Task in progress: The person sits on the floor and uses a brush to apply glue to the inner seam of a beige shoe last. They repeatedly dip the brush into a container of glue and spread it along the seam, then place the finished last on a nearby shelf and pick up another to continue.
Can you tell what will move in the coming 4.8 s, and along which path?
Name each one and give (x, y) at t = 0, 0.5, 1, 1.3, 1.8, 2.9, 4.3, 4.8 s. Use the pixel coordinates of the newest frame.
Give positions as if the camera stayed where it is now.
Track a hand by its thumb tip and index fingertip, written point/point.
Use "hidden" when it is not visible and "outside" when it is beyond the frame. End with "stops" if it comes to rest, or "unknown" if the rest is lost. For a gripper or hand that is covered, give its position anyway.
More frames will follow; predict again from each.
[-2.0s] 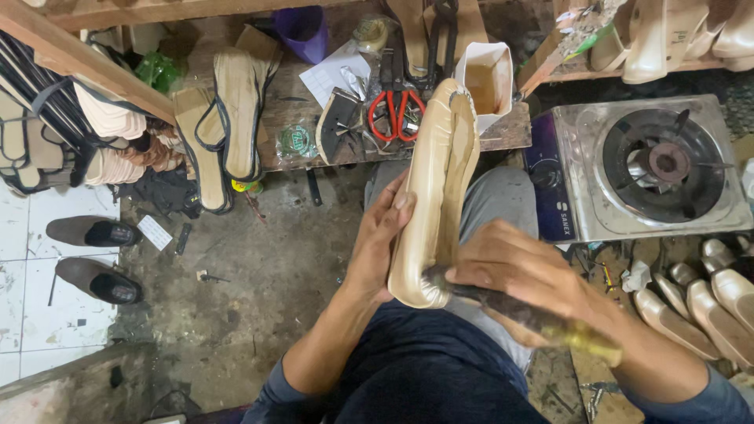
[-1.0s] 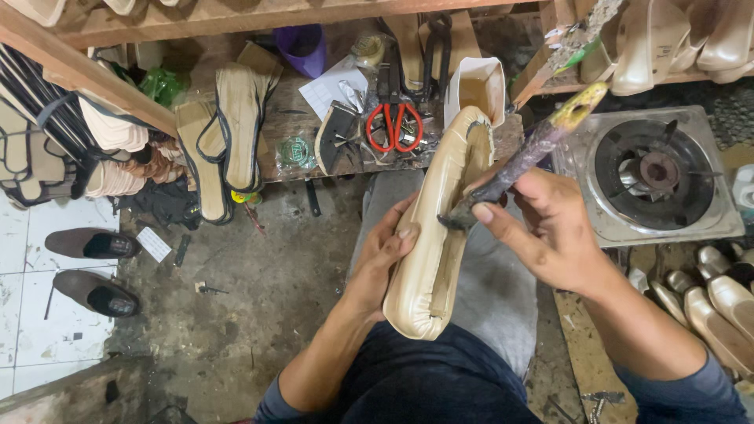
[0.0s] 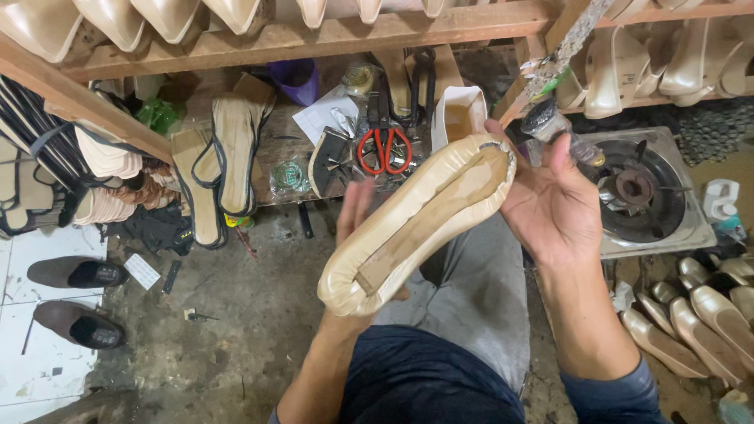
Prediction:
glue brush with yellow-tipped handle: (563, 135) (476, 105) (492, 102) (538, 178) (534, 199) (550, 220) (557, 283) (539, 261)
beige shoe on a last: (418, 224) (401, 232) (408, 216) (419, 210) (420, 215) (426, 219) (447, 272) (435, 277)
left hand: (408, 305)/(350, 195) (398, 268)/(365, 216) (401, 238)/(385, 203) (417, 234)/(403, 200) (425, 247)/(409, 214) (432, 251)/(415, 215) (440, 306)/(435, 241) (400, 271)/(398, 216)
right hand: (577, 143)/(525, 123) (468, 129)/(483, 125) (481, 130)/(498, 120) (480, 203)/(483, 189) (471, 230)/(468, 214) (477, 252)/(477, 230) (485, 260)/(480, 241) (464, 233)/(477, 213)

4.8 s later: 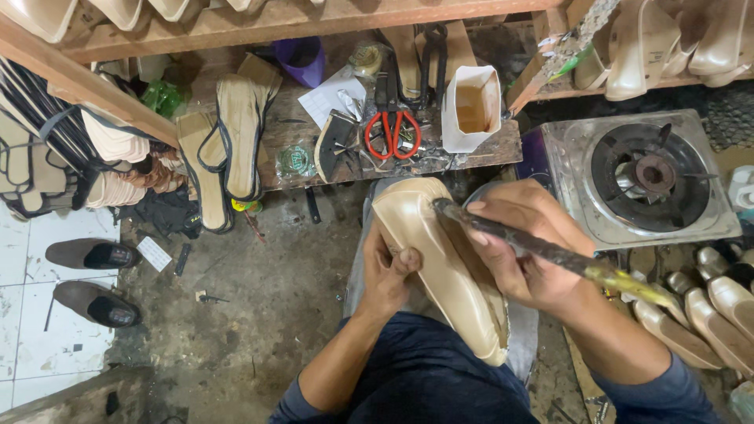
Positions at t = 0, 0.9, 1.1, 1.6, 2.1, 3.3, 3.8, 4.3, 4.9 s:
glue brush with yellow-tipped handle: (551, 253) (521, 272) (510, 283) (503, 283) (497, 305) (489, 281) (460, 289) (444, 307) (505, 161)
beige shoe on a last: (442, 266) (435, 294) (436, 295) (436, 298) (429, 295) (424, 297) (399, 257) (415, 209) (424, 230)
left hand: (406, 260)/(405, 203) (402, 245)/(416, 201) (400, 240)/(420, 205) (397, 233)/(427, 223) (385, 226)/(416, 223) (392, 218)/(422, 222) (365, 190)/(406, 185) (387, 161)/(422, 162) (402, 188)/(423, 164)
right hand: (472, 223)/(486, 203) (478, 239)/(473, 208) (462, 254)/(464, 213) (464, 256)/(459, 216) (471, 281)/(451, 240) (479, 260)/(455, 236) (441, 297)/(428, 279) (442, 273)/(423, 253) (471, 194)/(469, 179)

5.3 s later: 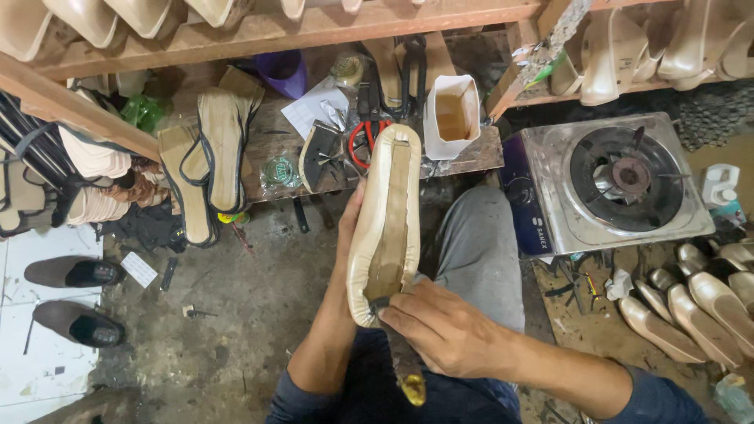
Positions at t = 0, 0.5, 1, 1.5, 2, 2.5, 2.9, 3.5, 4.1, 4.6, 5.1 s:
glue brush with yellow-tipped handle: (398, 350) (530, 183) (608, 180) (564, 230) (556, 241) (616, 184) (640, 99) (653, 86) outside outside outside
beige shoe on a last: (386, 224) (463, 213) (480, 141) outside outside outside stops
left hand: (361, 183)/(393, 180) (422, 227)/(395, 187) (444, 233)/(440, 209) outside outside (459, 200)/(447, 159) (368, 265)/(370, 246) (486, 248)/(500, 234) (471, 243)/(483, 229) (460, 248)/(470, 233) (465, 250)/(475, 236)
right hand: (408, 325)/(394, 305) (514, 180)/(506, 146) (572, 178)/(565, 178) (536, 232)/(562, 196) (526, 236)/(554, 207) (579, 176)/(632, 160) (617, 81)/(688, 78) (622, 68)/(693, 66) outside outside outside

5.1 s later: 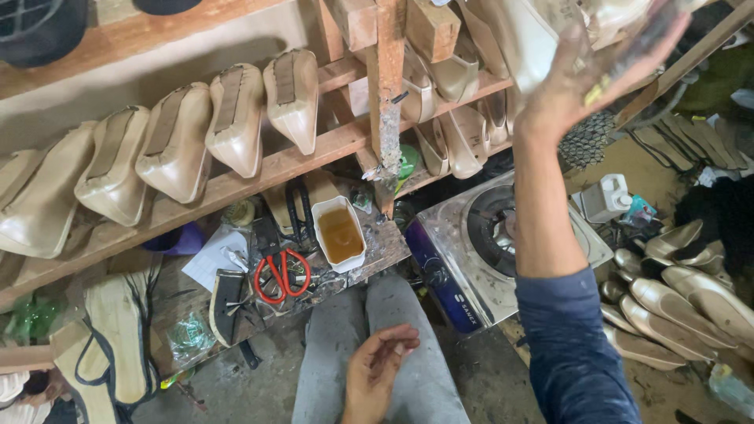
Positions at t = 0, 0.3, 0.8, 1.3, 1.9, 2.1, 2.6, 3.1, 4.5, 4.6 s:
glue brush with yellow-tipped handle: (633, 53) (679, 254) (439, 246) (352, 202) (357, 189) (367, 197) (396, 339) (382, 375) outside outside
beige shoe on a last: (524, 42) (506, 248) outside outside outside outside (295, 409) (294, 419) (294, 409) (290, 401)
left hand: (400, 350)/(406, 331) (379, 339)/(405, 323) outside/(370, 384) outside/(317, 398) outside/(321, 389) (265, 409)/(321, 372) (270, 392)/(329, 355) (262, 404)/(323, 362) (264, 401)/(323, 359) (262, 391)/(316, 351)
right hand: (567, 33)/(678, 27) (614, 259)/(660, 213) (404, 260)/(395, 234) (352, 222)/(354, 202) (365, 228)/(374, 216) (371, 228)/(383, 216) (341, 342)/(341, 325) (334, 361)/(321, 351) outside/(303, 377) outside/(319, 399)

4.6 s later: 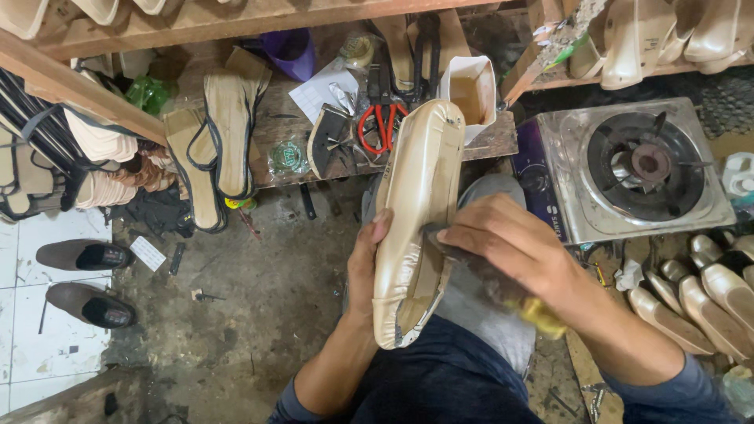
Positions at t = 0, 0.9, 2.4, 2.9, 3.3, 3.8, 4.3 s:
glue brush with yellow-tipped handle: (495, 280) (504, 80) (529, 252) (538, 241) (524, 267) (513, 287) (517, 306)
beige shoe on a last: (418, 224) (405, 219) (418, 222) (419, 218) (414, 214) stops
left hand: (380, 214)/(428, 200) (368, 206)/(418, 195) (379, 222)/(407, 219) (385, 219)/(420, 208) (380, 214)/(430, 205) (380, 210)/(426, 195) (382, 206)/(437, 201)
right hand: (469, 268)/(456, 228) (495, 117)/(513, 109) (461, 253)/(459, 234) (461, 246)/(465, 226) (456, 265)/(456, 244) (449, 282)/(456, 260) (470, 266)/(457, 248)

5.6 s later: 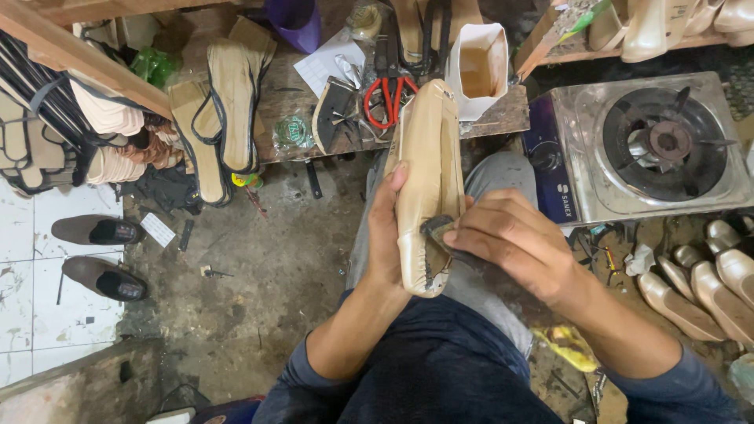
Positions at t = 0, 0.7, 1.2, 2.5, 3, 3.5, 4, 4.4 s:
glue brush with yellow-tipped handle: (509, 294) (502, 337) (500, 297) (594, 88) (532, 92) (487, 56) (521, 51) (615, 180)
beige shoe on a last: (428, 188) (431, 191) (432, 190) (488, 212) (453, 210) (425, 203) (425, 186) (439, 182)
left hand: (395, 169)/(446, 171) (398, 169)/(444, 168) (402, 170)/(441, 168) (419, 177)/(470, 146) (477, 282)/(401, 174) (458, 264)/(382, 189) (456, 236)/(394, 178) (478, 242)/(408, 191)
right hand: (469, 266)/(452, 230) (468, 288)/(448, 261) (462, 286)/(448, 260) (606, 89)/(582, 96) (553, 96)/(528, 107) (483, 82)/(497, 75) (504, 91)/(523, 82) (526, 199)/(532, 182)

